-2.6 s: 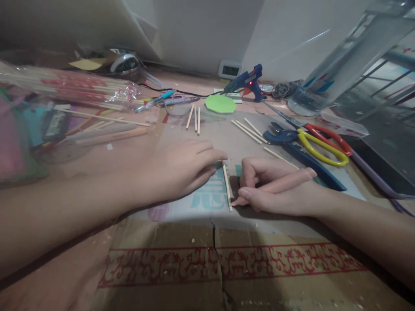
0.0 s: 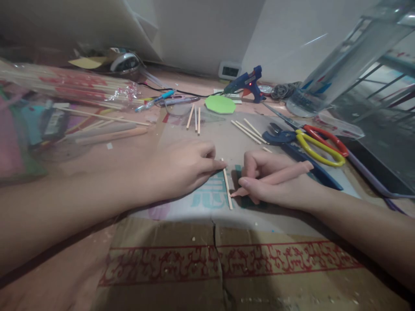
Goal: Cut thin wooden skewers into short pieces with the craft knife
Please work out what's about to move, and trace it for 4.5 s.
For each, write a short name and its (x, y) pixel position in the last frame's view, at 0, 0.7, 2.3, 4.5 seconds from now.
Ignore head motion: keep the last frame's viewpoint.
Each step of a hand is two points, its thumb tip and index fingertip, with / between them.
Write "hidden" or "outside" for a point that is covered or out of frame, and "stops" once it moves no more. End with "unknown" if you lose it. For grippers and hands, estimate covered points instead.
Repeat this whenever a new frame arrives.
pink pen-shaped tool: (274, 179) (270, 171) (268, 164) (261, 157)
left hand: (217, 170)/(227, 168) (218, 170)/(226, 168) (216, 170)/(222, 172) (218, 195)/(221, 192)
right hand: (232, 181)/(253, 184) (231, 171)/(251, 176) (230, 161)/(248, 167) (231, 159)/(236, 168)

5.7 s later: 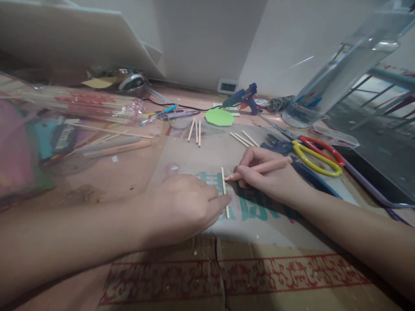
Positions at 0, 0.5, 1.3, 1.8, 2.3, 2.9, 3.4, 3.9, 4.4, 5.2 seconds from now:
right hand: (233, 167)/(244, 174) (234, 164)/(244, 172) (233, 158)/(242, 165) (232, 159)/(241, 166) (232, 161)/(242, 169) (233, 165)/(244, 173) (230, 174)/(244, 181) (232, 170)/(245, 181) (234, 172)/(248, 181) (235, 165)/(247, 174)

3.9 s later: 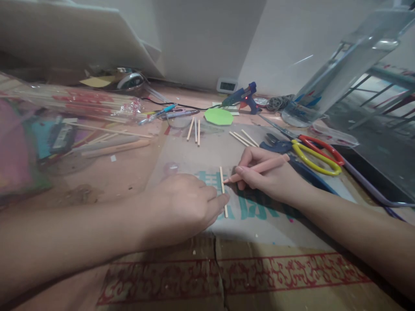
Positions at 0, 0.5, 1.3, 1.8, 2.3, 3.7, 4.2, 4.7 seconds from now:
pink pen-shaped tool: (258, 168) (261, 171) (259, 166) (260, 165) (258, 164) (257, 161) stops
right hand: (232, 169)/(244, 180) (233, 171)/(247, 180) (234, 164)/(247, 173) (234, 162)/(246, 172) (232, 160)/(243, 168) (231, 158)/(244, 167) (232, 157)/(241, 166) (233, 156)/(240, 169)

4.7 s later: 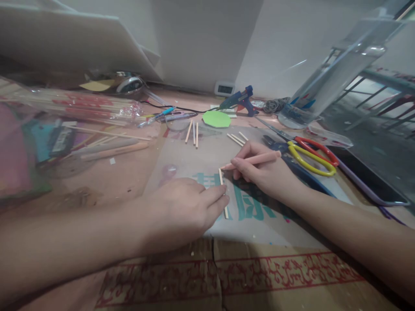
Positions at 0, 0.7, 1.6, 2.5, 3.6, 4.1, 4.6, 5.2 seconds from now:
pink pen-shaped tool: (252, 161) (252, 161) (253, 162) (257, 166) stops
right hand: (230, 158)/(237, 170) (229, 158)/(238, 168) (229, 159)/(239, 169) (231, 163)/(244, 173) (230, 170)/(244, 178) (234, 163)/(233, 169) (234, 166)/(242, 172) (230, 164)/(243, 173)

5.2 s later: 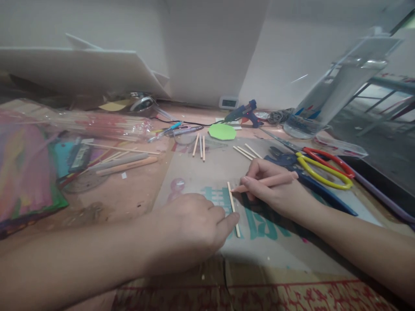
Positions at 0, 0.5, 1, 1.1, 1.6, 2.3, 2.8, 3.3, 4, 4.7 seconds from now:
pink pen-shaped tool: (266, 182) (266, 184) (267, 185) (268, 186) (269, 190) (268, 183) (267, 182) (268, 179) stops
right hand: (238, 178)/(252, 187) (238, 179)/(253, 187) (237, 184)/(255, 191) (236, 185)/(255, 192) (236, 189)/(256, 195) (241, 178)/(256, 188) (239, 177)/(254, 186) (240, 174)/(253, 184) (238, 171)/(252, 181) (238, 170)/(252, 181)

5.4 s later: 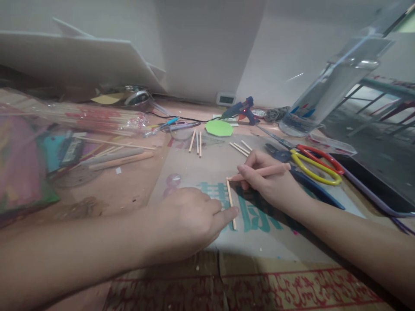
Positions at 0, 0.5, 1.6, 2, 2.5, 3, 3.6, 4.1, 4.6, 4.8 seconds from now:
pink pen-shaped tool: (261, 173) (262, 175) (260, 173) (259, 171) (259, 171) (262, 175) (262, 177) (262, 178) (263, 183) (265, 189)
left hand: (211, 221)/(228, 214) (210, 220)/(226, 214) (207, 220)/(226, 214) (203, 220)/(223, 213) (204, 222)/(226, 213) (216, 220)/(230, 207) (207, 221)/(221, 219) (206, 221)/(224, 216) (201, 222)/(222, 216) (203, 223)/(224, 215)
right hand: (235, 165)/(247, 176) (235, 168)/(249, 179) (235, 167)/(247, 176) (233, 167)/(246, 175) (233, 166)/(245, 174) (234, 170)/(248, 180) (233, 170)/(249, 181) (234, 174)/(251, 184) (233, 180)/(251, 188) (232, 186)/(251, 194)

